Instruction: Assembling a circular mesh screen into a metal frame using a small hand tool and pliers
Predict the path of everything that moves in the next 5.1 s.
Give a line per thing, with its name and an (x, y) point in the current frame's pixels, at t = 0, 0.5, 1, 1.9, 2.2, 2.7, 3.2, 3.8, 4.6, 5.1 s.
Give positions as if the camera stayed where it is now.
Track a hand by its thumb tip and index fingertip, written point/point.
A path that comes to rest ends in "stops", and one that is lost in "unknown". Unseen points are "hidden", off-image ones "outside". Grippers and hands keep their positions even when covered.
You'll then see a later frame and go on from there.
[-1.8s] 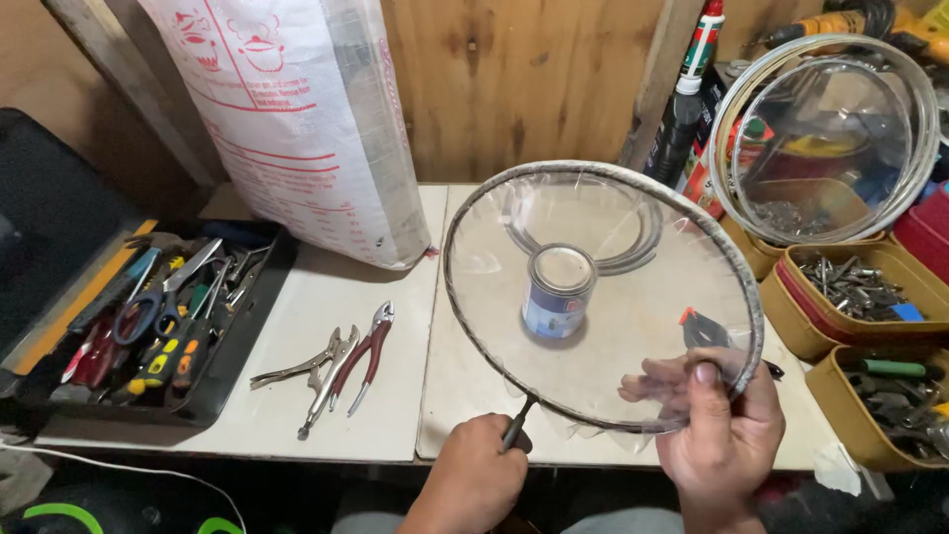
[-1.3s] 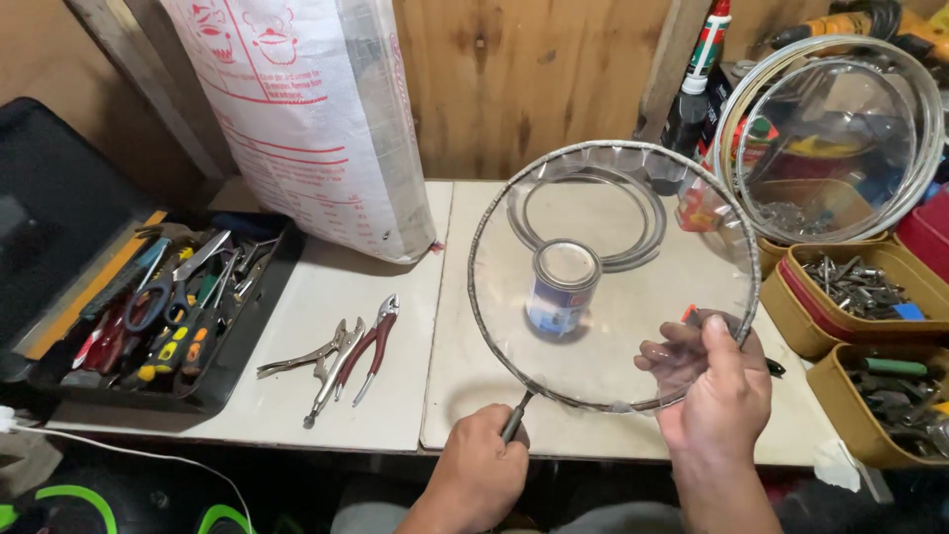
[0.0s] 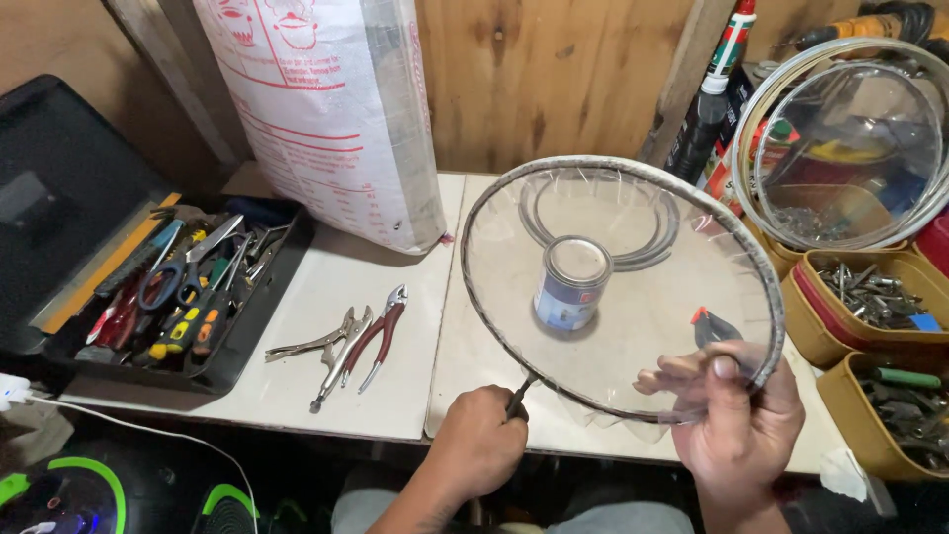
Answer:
metal hoop with clear film: (623, 288) (623, 289) (621, 287) (618, 289) (615, 293) (603, 295) (601, 292) (606, 302) (596, 296) (602, 295)
right hand: (719, 364)/(720, 352) (716, 352)/(710, 344) (712, 326)/(702, 321) (712, 323)/(701, 322) (707, 329)/(698, 321) (694, 344)/(691, 333) (690, 335)/(697, 318) (692, 315)/(687, 320) (685, 326)/(678, 323) (690, 317)/(687, 323)

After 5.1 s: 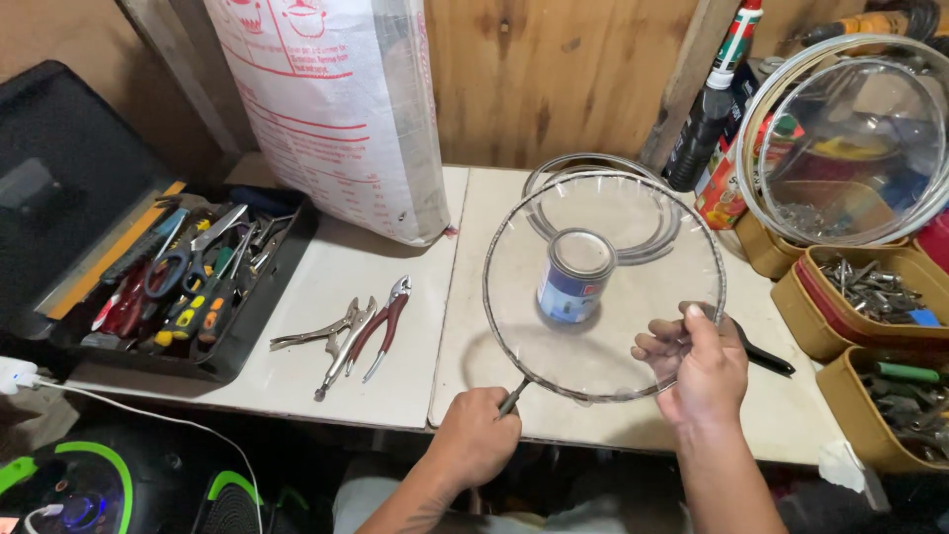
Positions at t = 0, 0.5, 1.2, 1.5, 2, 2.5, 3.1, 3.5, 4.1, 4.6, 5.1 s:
metal hoop with clear film: (603, 286) (603, 291) (583, 297) (590, 291) (588, 299) (588, 300) (584, 301) (591, 302) (593, 298) (604, 291) (591, 304)
small dark metal pincers: (509, 403) (494, 401) (494, 393) (494, 399) (497, 405) (498, 414) (498, 412) (501, 405) (502, 403) (471, 387) (451, 384)
left hand: (501, 422)/(498, 430) (487, 423)/(486, 433) (488, 412)/(483, 423) (486, 419)/(480, 429) (494, 421)/(488, 434) (494, 433)/(494, 446) (496, 431)/(488, 447) (494, 424)/(488, 436) (498, 421)/(489, 433) (481, 401)/(480, 420) (457, 410)/(477, 393)
right hand: (690, 307)/(687, 313) (692, 315)/(688, 312) (669, 336)/(678, 323) (676, 308)/(672, 307) (673, 302)/(668, 307) (671, 309)/(667, 313) (668, 317)/(662, 317) (675, 320)/(667, 319) (674, 306)/(673, 311) (689, 305)/(684, 304) (672, 327)/(658, 328)

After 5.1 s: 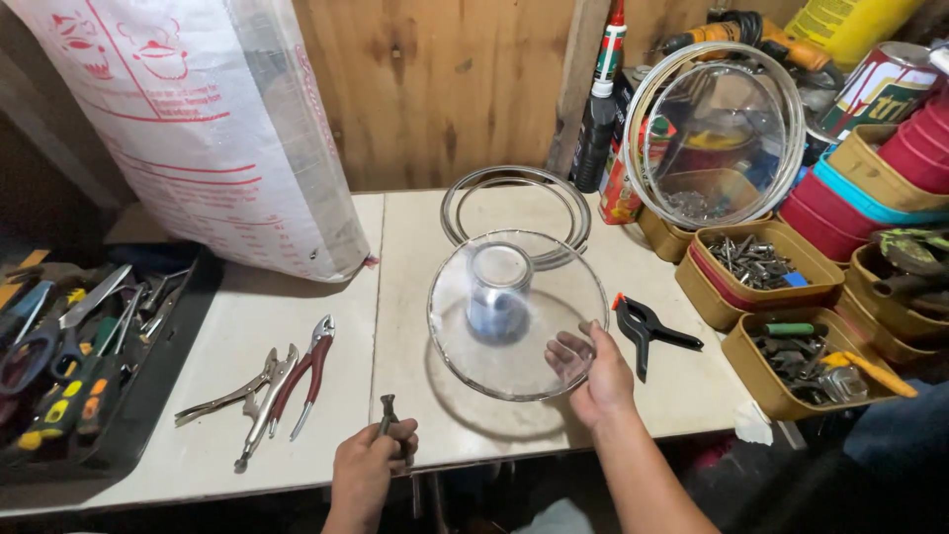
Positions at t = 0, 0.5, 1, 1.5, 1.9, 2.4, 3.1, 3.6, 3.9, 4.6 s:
metal hoop with clear film: (517, 314) (503, 349) (498, 364) (500, 364) (501, 363) (501, 363) (498, 345) (499, 325) (501, 320) (490, 337)
small dark metal pincers: (387, 423) (375, 401) (377, 401) (378, 402) (378, 403) (389, 378) (398, 403) (457, 483) (476, 480) (475, 467)
left hand: (396, 449)/(416, 426) (374, 414)/(390, 419) (385, 421)/(395, 421) (385, 422)/(395, 423) (387, 423)/(397, 424) (426, 391)/(409, 393) (432, 401)/(423, 415) (472, 491)/(480, 490) (469, 517)/(495, 489) (479, 491)/(485, 498)
right hand: (594, 325)/(581, 327) (595, 348)/(571, 359) (592, 354)/(572, 364) (593, 354)/(572, 364) (592, 354)/(572, 366) (590, 355)/(571, 366) (585, 363)/(566, 373) (559, 362)/(575, 365) (558, 361)/(597, 314) (546, 398)/(538, 398)

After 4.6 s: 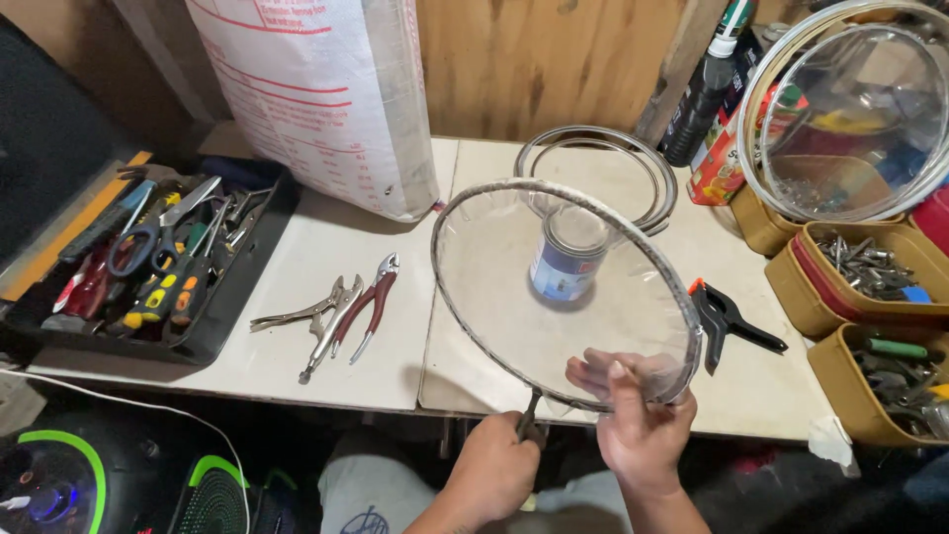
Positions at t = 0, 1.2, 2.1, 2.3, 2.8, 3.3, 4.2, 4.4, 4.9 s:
metal hoop with clear film: (566, 294) (592, 268) (582, 287) (597, 271) (605, 260) (591, 263) (598, 261) stops
small dark metal pincers: (526, 420) (513, 404) (517, 394) (517, 394) (517, 398) (516, 392) (523, 398) stops
left hand: (529, 442)/(532, 451) (509, 435)/(508, 438) (514, 415)/(513, 422) (512, 415)/(509, 426) (510, 426)/(530, 425) (513, 424)/(501, 426) (516, 423)/(534, 428) (521, 433)/(536, 440) (519, 421)/(528, 429)
right hand: (617, 365)/(607, 364) (646, 333)/(652, 339) (631, 364)/(635, 375) (647, 345)/(649, 356) (650, 324)/(657, 323) (640, 334)/(646, 332) (650, 326)/(652, 327) stops

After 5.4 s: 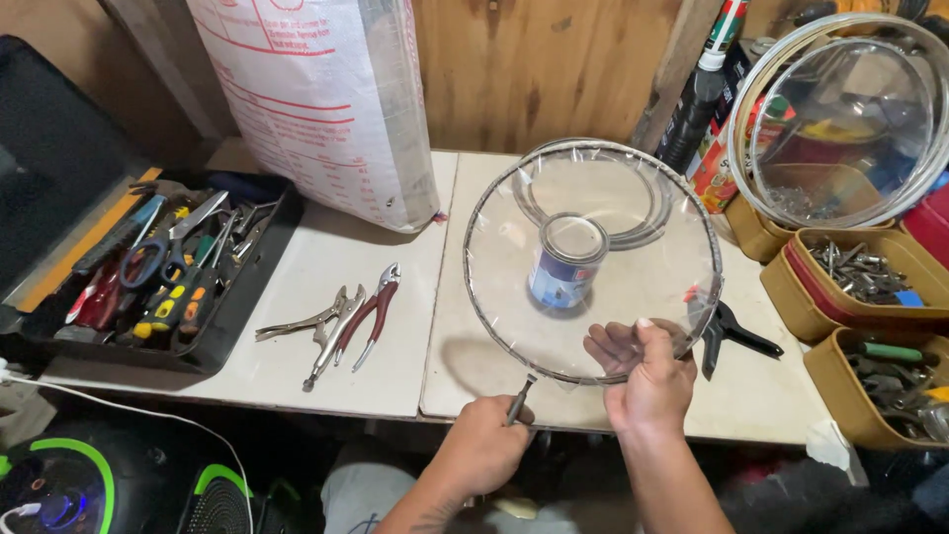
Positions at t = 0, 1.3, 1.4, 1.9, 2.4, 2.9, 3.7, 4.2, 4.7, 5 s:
metal hoop with clear film: (592, 263) (593, 263) (589, 263) (592, 260) (592, 261) (597, 261) (566, 277) (595, 263) (590, 268) (582, 268)
small dark metal pincers: (517, 403) (519, 398) (522, 399) (523, 399) (527, 405) (505, 389) stops
left hand: (512, 434)/(528, 435) (513, 428)/(533, 423) (517, 430)/(526, 442) (517, 421)/(523, 431) (522, 431)/(532, 433) (500, 416)/(503, 422) (500, 404)/(497, 413) (503, 416)/(521, 410) (508, 416)/(509, 425) (506, 406)/(505, 415)
right hand: (641, 323)/(644, 331) (640, 327)/(644, 330) (637, 326)/(641, 331) (640, 326)/(646, 327) (643, 319)/(643, 326) (649, 321)/(652, 325) (627, 341)/(623, 343) (648, 318)/(646, 325) (643, 328)/(650, 329) (638, 329)/(635, 338)

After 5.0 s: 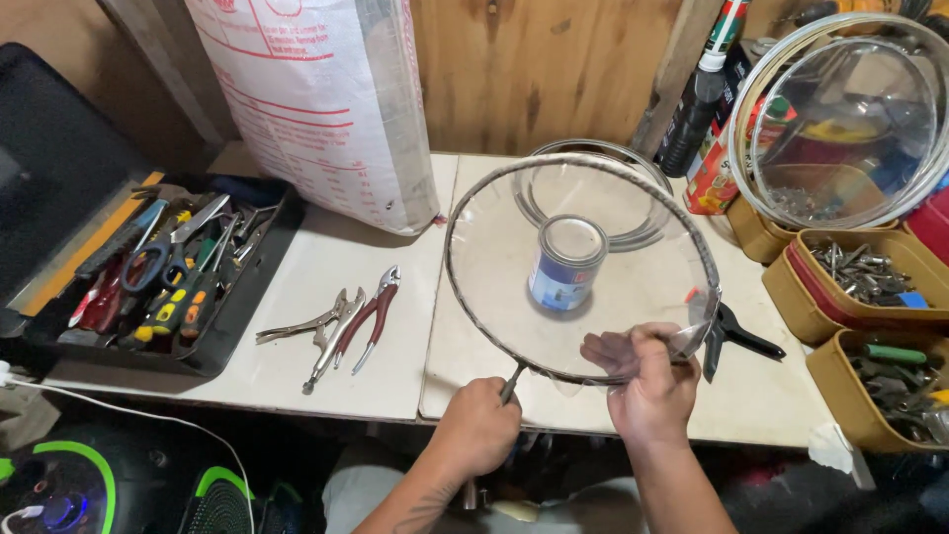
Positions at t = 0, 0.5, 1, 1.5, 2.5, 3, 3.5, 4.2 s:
metal hoop with clear film: (581, 270) (603, 267) (585, 273) (585, 273) (570, 288) (550, 306) (580, 277) (577, 282)
left hand: (505, 408)/(505, 417) (499, 428)/(510, 436) (505, 418)/(499, 430) (499, 420)/(500, 428) (489, 417)/(483, 428) (487, 407)/(481, 419) (483, 410)/(480, 419) (495, 416)/(492, 428)
right hand: (637, 331)/(634, 339) (650, 322)/(651, 328) (635, 331)/(641, 333) (636, 327)/(637, 330) (631, 344)/(627, 349) (614, 369)/(615, 365) (637, 328)/(632, 333) (632, 335)/(627, 341)

